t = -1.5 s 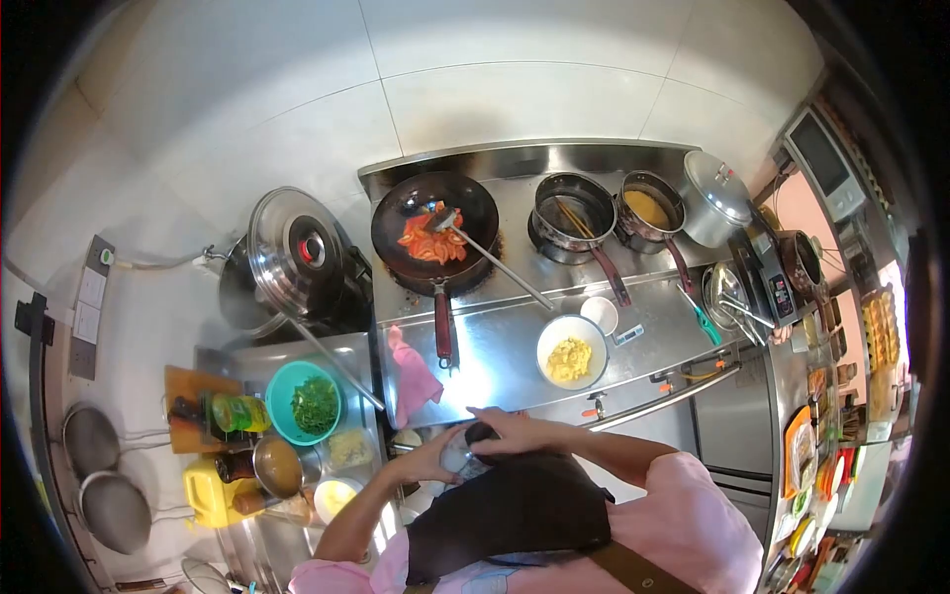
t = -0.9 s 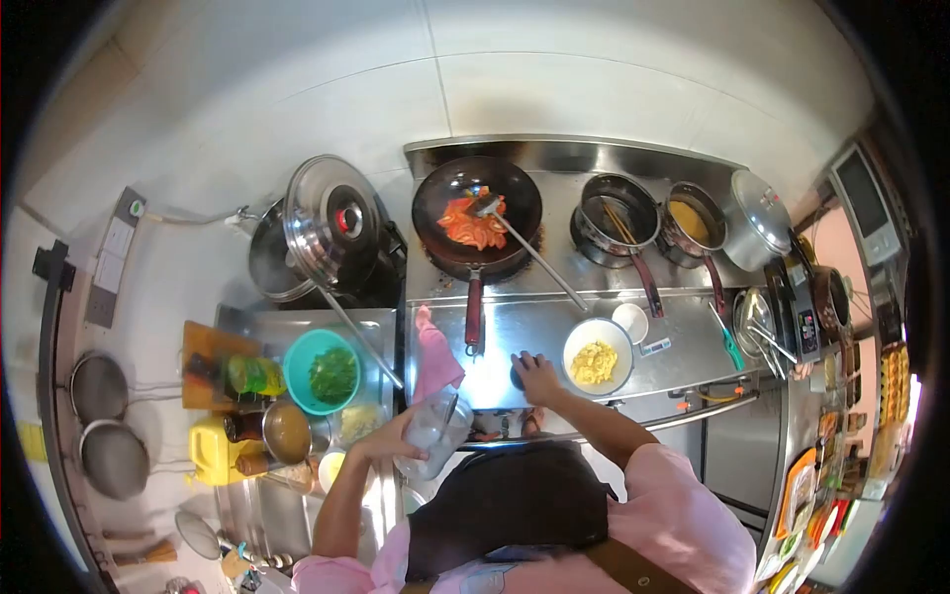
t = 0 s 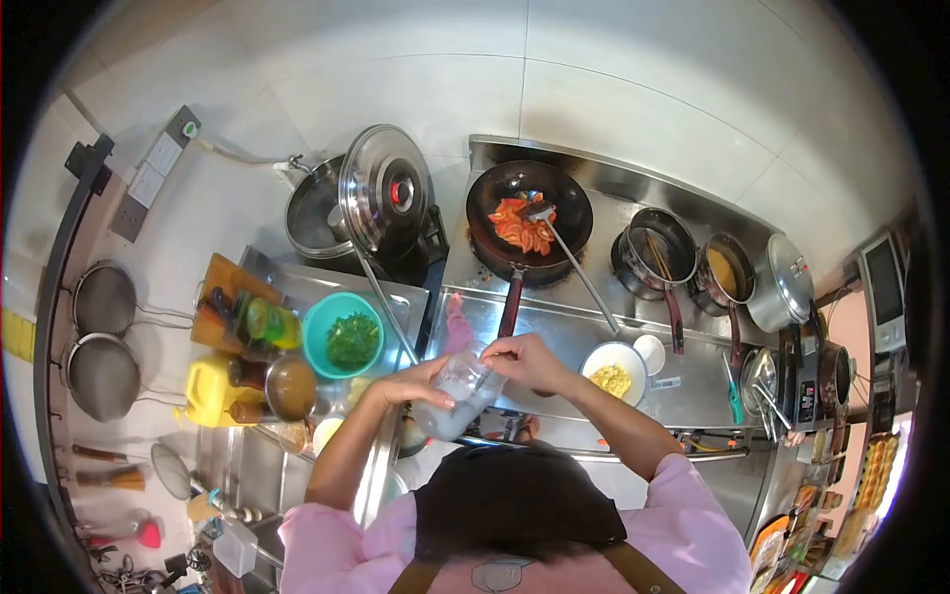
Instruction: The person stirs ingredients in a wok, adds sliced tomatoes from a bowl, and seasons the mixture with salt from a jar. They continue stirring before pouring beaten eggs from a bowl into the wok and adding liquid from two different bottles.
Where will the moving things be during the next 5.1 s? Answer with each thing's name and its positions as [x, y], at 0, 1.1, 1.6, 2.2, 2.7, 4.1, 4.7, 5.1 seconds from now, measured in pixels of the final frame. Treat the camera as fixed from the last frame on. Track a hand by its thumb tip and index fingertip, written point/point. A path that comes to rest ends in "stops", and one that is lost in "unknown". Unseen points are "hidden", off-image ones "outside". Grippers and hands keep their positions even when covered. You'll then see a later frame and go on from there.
clear seasoning jar: [457, 395] [491, 280] [464, 299] [482, 344] [457, 410] [353, 291] hidden [41, 185]
black jar lid: [543, 391] [543, 391] [543, 391] [543, 391] [543, 380] [323, 244] hidden hidden
small metal spoon: [482, 377] [558, 228] [556, 194] [495, 327] [468, 391] hidden hidden hidden
long metal spatula: [570, 258] [570, 258] [570, 258] [570, 258] [570, 258] [564, 250] [591, 289] [554, 238]
left hand: [451, 408]/[469, 360] [499, 297]/[483, 250] [474, 313]/[448, 267] [482, 376]/[468, 309] [459, 432]/[453, 376] [365, 325]/[289, 260] unknown
right hand: [493, 361]/[486, 358] [596, 220]/[589, 222] [589, 190]/[583, 192] [544, 290]/[535, 290] [534, 395]/[539, 362] [582, 307]/[588, 292] [621, 327]/[620, 313] [566, 284]/[570, 271]

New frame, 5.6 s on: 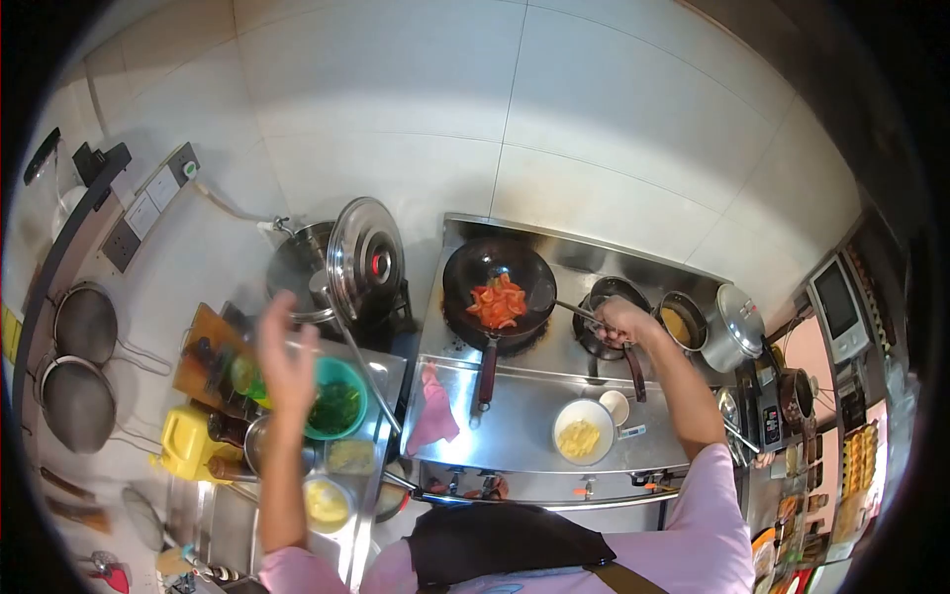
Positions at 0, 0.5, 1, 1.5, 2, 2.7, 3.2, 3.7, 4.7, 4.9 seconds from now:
long metal spatula: [573, 309] [561, 301] [537, 291] [543, 287] [539, 285] [552, 283] [534, 323] [566, 275] [412, 491] [390, 522]
left hand: [305, 332]/[283, 299] [433, 440]/[420, 419] [430, 456]/[419, 435] [447, 461]/[434, 441] [451, 461]/[440, 441] [462, 462]/[450, 444] [475, 473]/[462, 456] [417, 519]/[412, 512] [325, 528]/[320, 533] [335, 531]/[328, 536]
right hand: [596, 318]/[598, 329] [596, 291]/[605, 295] [578, 292]/[584, 300] [579, 293]/[579, 295] [580, 298]/[579, 297] [594, 307]/[599, 302] [559, 361]/[562, 353] [585, 356]/[588, 339] [486, 515]/[475, 503] [451, 539]/[440, 526]

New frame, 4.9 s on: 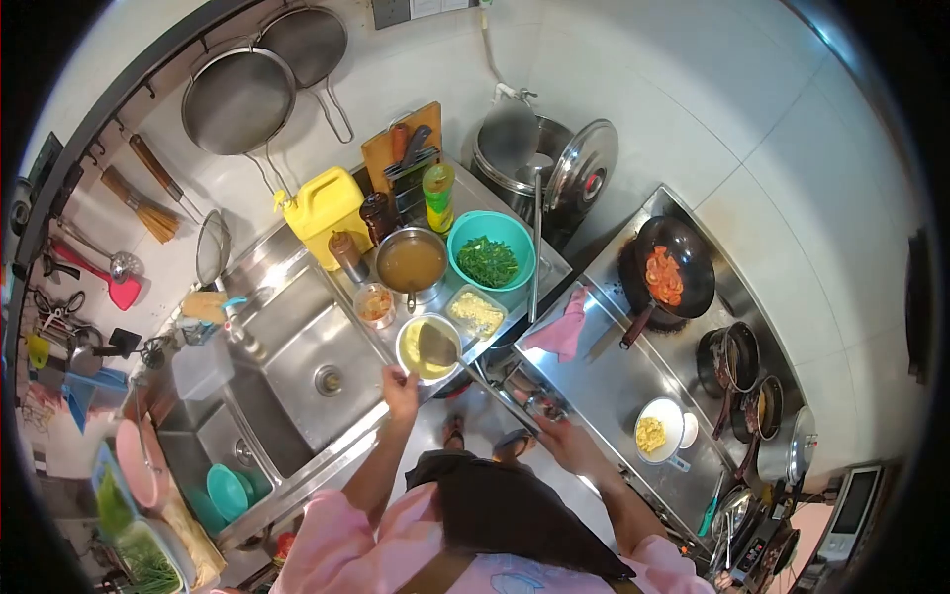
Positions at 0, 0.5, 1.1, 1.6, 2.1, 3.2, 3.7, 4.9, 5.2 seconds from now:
long metal spatula: [491, 389] [489, 388] [673, 330] [731, 296] [624, 351] [659, 341] [704, 310] [676, 294] [691, 303]
clear square container of minced garlic: [477, 313] [477, 313] [477, 313] [477, 313] [492, 342] [484, 332] [469, 308] stops
left hand: [414, 369]/[402, 370] [410, 370]/[399, 372] [474, 355]/[471, 350] [474, 327]/[467, 327] [486, 356]/[480, 356] [478, 339]/[472, 341] [461, 327]/[462, 325] [360, 244]/[336, 235] [359, 246]/[334, 237]
right hand: [543, 436]/[539, 418] [541, 439]/[529, 439] [681, 411]/[669, 402] [714, 368]/[724, 354] [665, 410]/[656, 400] [692, 405]/[679, 397] [705, 370]/[711, 355] [684, 341]/[686, 330] [690, 350]/[691, 340]

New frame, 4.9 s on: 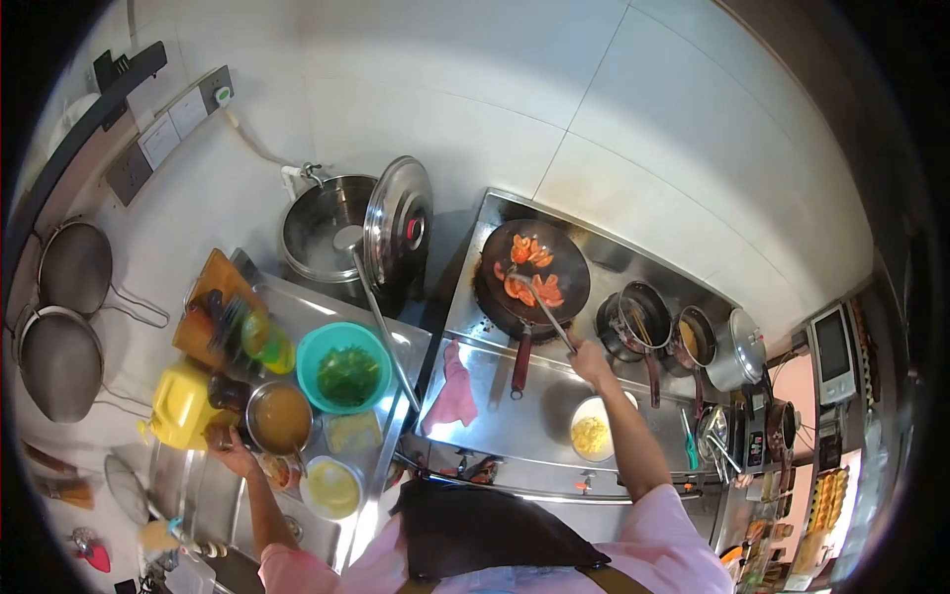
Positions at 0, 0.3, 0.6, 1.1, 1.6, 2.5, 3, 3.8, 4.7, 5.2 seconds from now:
long metal spatula: [546, 312] [567, 308] [580, 329] [590, 324] [608, 303] [583, 285] [581, 284] [605, 301] [579, 311] [554, 320]
left hand: [229, 428]/[206, 429] [230, 428]/[206, 430] [230, 430]/[205, 430] [235, 429]/[207, 427] [263, 446]/[235, 450] [447, 424]/[447, 415] [460, 441]/[461, 429] [456, 444]/[455, 430] [449, 447]/[448, 435] [449, 451]/[447, 438]
right hand: [576, 356]/[573, 341] [587, 355]/[584, 342] [605, 368]/[602, 354] [627, 350]/[621, 340] [632, 312]/[635, 321] [620, 306]/[621, 309] [619, 304]/[617, 301] [637, 309]/[641, 314] [601, 350]/[600, 352] [586, 352]/[585, 351]

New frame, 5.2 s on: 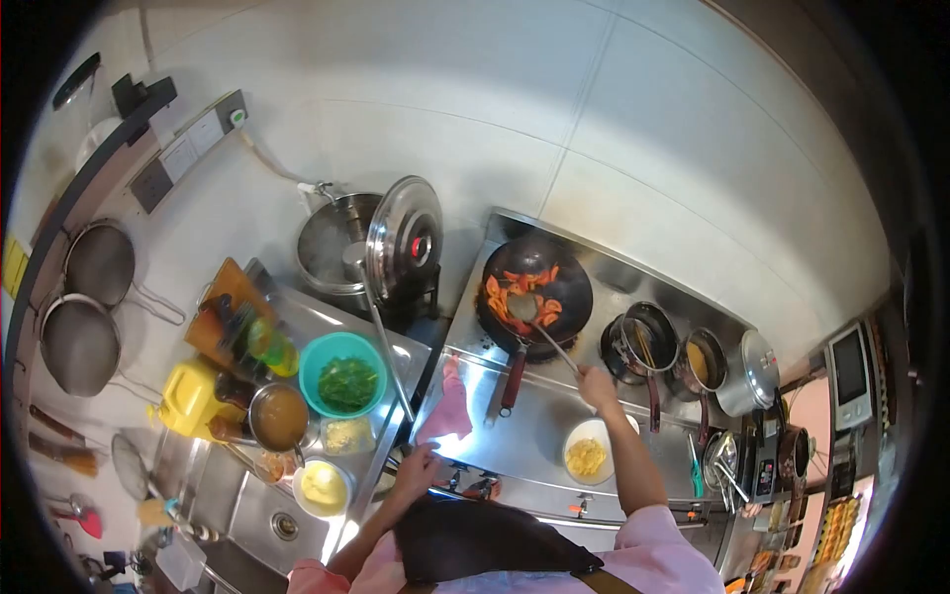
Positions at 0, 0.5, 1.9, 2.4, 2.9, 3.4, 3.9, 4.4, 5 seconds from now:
long metal spatula: [549, 339] [560, 344] [574, 317] [592, 319] [592, 307] [592, 325] [586, 316] [568, 277] [576, 337]
left hand: [434, 461]/[434, 448] [439, 463]/[439, 451] [453, 468]/[454, 458] [455, 467]/[454, 456] [458, 470]/[455, 458] [457, 471]/[454, 458] [456, 470]/[456, 459] [462, 469]/[459, 457] [440, 458]/[438, 447]
right hand: [580, 372]/[580, 371] [584, 378]/[584, 374] [614, 320]/[619, 325] [626, 322]/[630, 322] [632, 316]/[633, 313] [629, 319]/[637, 325] [626, 316]/[631, 315] [592, 296]/[594, 292] [607, 366]/[602, 359]

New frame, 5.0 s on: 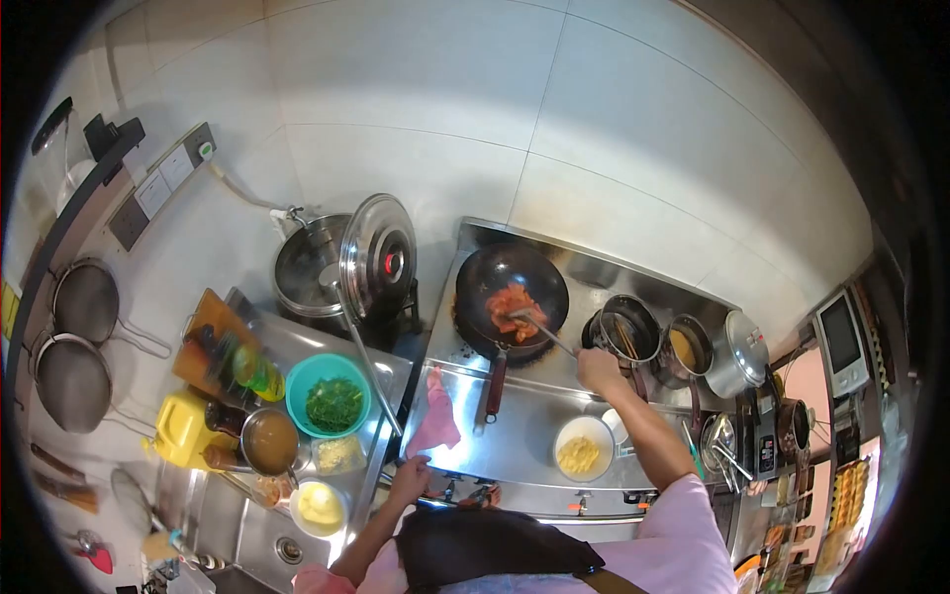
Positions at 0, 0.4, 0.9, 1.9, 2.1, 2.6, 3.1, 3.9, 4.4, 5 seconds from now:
long metal spatula: [552, 337] [549, 330] [550, 326] [532, 344] [524, 356] [545, 349] [540, 354] [543, 351] [545, 346] [529, 350]
long metal ladle: [364, 358] [364, 358] [360, 348] [350, 330] [340, 325] [343, 337] [343, 329] [308, 281] [295, 284] [467, 331]
left hand: [430, 469]/[427, 458] [402, 432]/[394, 420] [399, 417]/[374, 399] [377, 371]/[379, 379] [361, 360]/[365, 370] [366, 368]/[367, 374] [372, 373]/[370, 379] [324, 309]/[323, 316] [295, 386]/[302, 380] [462, 424]/[459, 419]
right hand: [587, 363]/[581, 356] [583, 361]/[578, 350] [576, 353]/[575, 355] [548, 392]/[547, 382] [544, 403]/[542, 388] [543, 396]/[543, 383] [540, 408]/[543, 391] [547, 408]/[543, 406] [545, 396]/[542, 394] [538, 380]/[528, 381]

